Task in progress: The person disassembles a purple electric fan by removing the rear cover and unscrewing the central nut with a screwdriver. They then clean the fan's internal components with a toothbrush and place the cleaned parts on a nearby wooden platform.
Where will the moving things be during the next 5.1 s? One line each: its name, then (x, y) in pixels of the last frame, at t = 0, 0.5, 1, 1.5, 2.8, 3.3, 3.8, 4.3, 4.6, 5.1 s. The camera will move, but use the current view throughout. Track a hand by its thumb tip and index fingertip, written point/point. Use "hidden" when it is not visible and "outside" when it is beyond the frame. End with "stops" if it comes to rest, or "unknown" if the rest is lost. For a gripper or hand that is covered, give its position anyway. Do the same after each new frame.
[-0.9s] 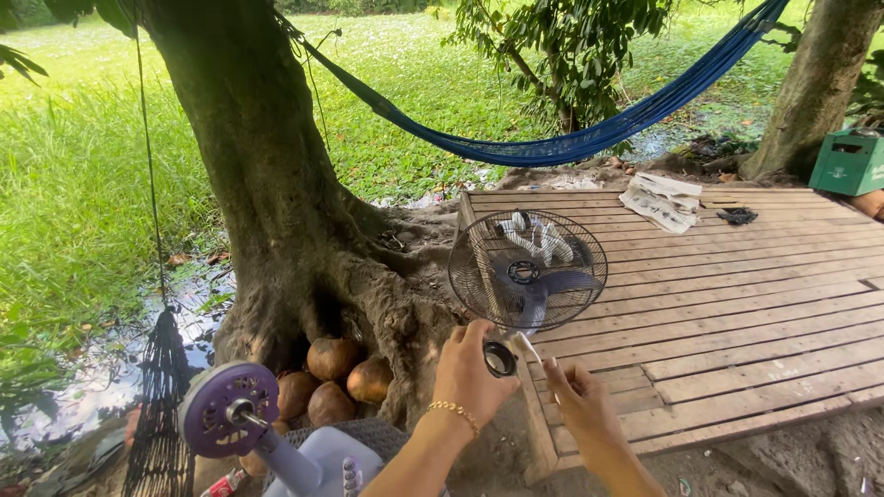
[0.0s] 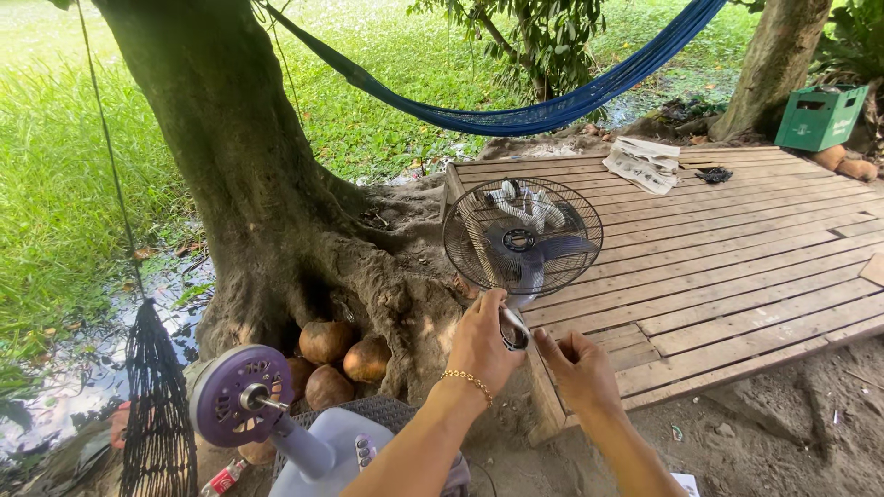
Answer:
black plastic ring nut: (512, 330) (513, 331) (526, 345) (507, 348) (504, 333) (503, 316) (564, 378) (590, 347) (579, 349) (565, 380)
white toothbrush: (521, 327) (521, 338) (536, 362) (536, 350) (535, 324) (534, 322) (557, 353) (601, 335) (591, 338) (574, 369)
left hand: (522, 355)/(502, 294) (521, 354)/(505, 297) (533, 370)/(519, 325) (514, 374)/(497, 337) (515, 351)/(492, 293) (515, 338)/(500, 286) (537, 345)/(559, 382) (564, 342)/(569, 360) (558, 321)/(547, 321) (544, 345)/(535, 322)
right hand: (537, 336)/(560, 370) (542, 344)/(560, 373) (553, 364)/(578, 392) (555, 355)/(585, 379) (558, 336)/(585, 370) (555, 337)/(566, 368) (536, 394)/(551, 348) (575, 359)/(592, 345) (565, 359)/(583, 352) (550, 387)/(569, 379)

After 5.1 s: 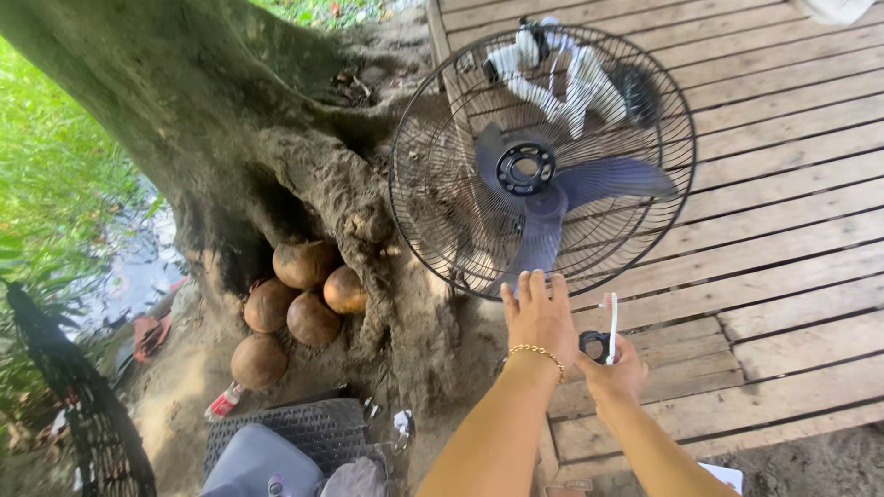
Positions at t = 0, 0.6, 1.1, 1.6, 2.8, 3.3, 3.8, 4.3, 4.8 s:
black plastic ring nut: (594, 347) (590, 360) (574, 359) (577, 351) hidden hidden hidden hidden hidden
white toothbrush: (612, 329) (598, 340) (603, 331) (611, 305) (679, 414) (640, 414) (629, 343) (652, 348) (696, 384)
black wire fan grille with center ring: (533, 166) (527, 174) (524, 163) (523, 128) outside outside outside outside outside
left hand: (562, 312)/(553, 273) (587, 313)/(579, 276) (579, 311)/(575, 281) (584, 213)/(584, 208) (516, 410)/(556, 432) (574, 362)/(617, 386) (557, 299)/(594, 316) (572, 296)/(567, 301) (611, 325)/(612, 331)
right hand: (570, 354)/(602, 339) (562, 362)/(592, 354) (582, 324)/(594, 339) (612, 321)/(590, 327) (682, 447)/(683, 436) (671, 465)/(666, 470) (661, 389)/(649, 393) (665, 413)/(665, 373) (704, 457)/(708, 420)

